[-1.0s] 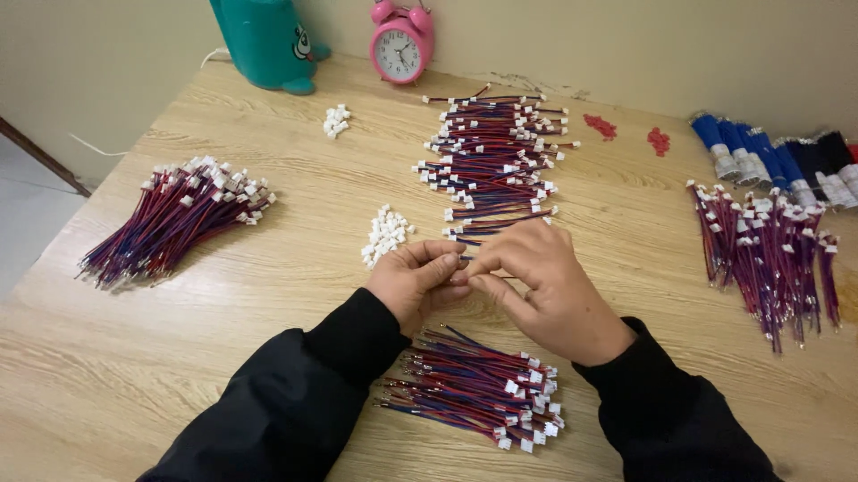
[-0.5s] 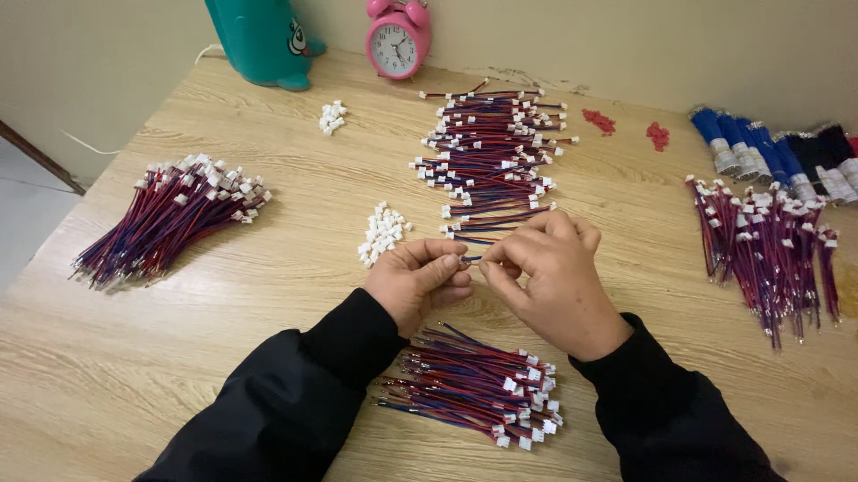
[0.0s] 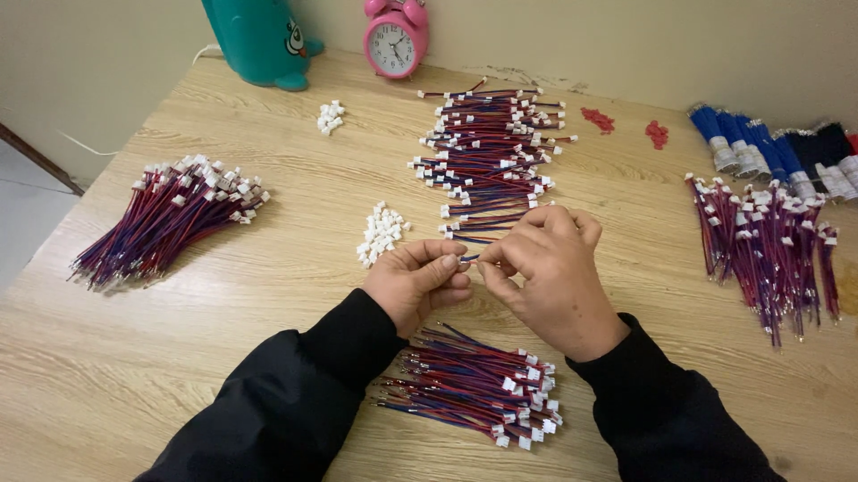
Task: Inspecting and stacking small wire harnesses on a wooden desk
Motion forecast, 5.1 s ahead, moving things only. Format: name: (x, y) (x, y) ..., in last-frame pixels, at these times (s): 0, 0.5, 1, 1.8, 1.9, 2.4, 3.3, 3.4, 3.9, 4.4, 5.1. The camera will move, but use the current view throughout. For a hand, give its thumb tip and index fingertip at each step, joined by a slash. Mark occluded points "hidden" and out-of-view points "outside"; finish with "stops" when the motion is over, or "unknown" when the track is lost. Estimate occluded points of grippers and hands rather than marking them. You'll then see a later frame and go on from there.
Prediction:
red and blue wire harness with white connector: (477, 260) (479, 260) (482, 262) (499, 247) (490, 246) stops
red and blue wire harness with white connector: hidden hidden hidden hidden hidden (498, 347) (504, 288) (511, 274) (477, 272) (477, 260) (479, 258)
left hand: (454, 260)/(461, 252) (454, 259)/(462, 252) (458, 262)/(464, 254) (457, 237)/(460, 217) (460, 246)/(468, 217) (507, 333)/(512, 322) (485, 288)/(486, 295) (459, 270)/(462, 275) (464, 276)/(468, 273) (465, 262)/(464, 258) (467, 261)/(464, 256)
right hand: (483, 262)/(488, 268) (485, 261)/(488, 270) (480, 259)/(483, 267) (521, 286)/(507, 277) (528, 339)/(527, 338) (524, 361)/(530, 358) (529, 307)/(532, 279) (554, 294)/(559, 264) (480, 274)/(478, 272) (490, 259)/(485, 264) (490, 258)/(485, 263)

